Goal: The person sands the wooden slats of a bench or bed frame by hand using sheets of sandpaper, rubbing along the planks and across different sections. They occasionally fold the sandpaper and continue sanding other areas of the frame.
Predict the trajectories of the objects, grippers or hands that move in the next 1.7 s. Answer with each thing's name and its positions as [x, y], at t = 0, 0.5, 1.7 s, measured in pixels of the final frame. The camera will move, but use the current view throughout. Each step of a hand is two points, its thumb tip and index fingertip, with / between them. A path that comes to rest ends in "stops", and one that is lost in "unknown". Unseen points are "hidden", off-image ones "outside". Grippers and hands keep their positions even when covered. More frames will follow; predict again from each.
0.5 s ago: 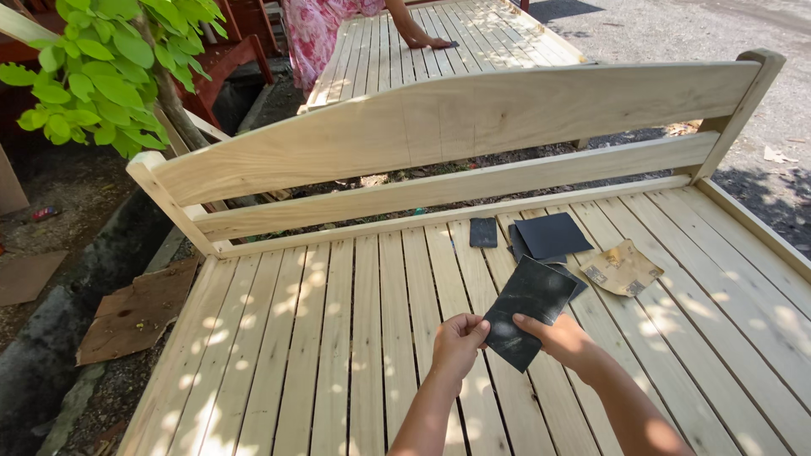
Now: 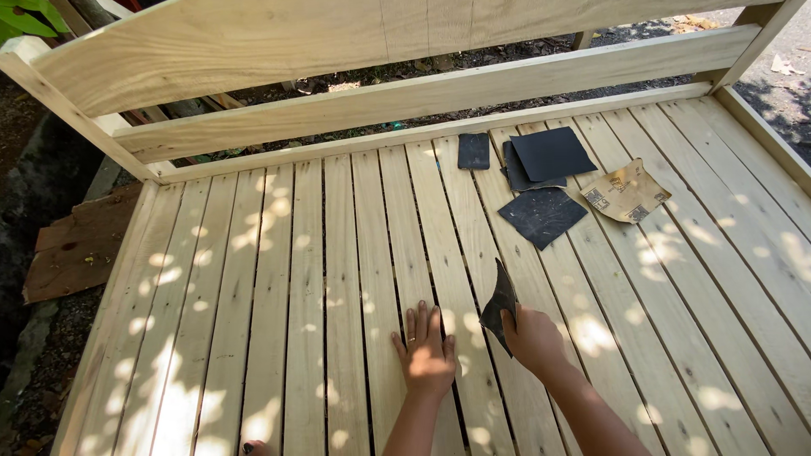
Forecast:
dark sandpaper sheet: [499, 307] [486, 292] [474, 290]
right hand: [501, 308]/[512, 322] [487, 312]/[493, 314] [474, 296]/[466, 278]

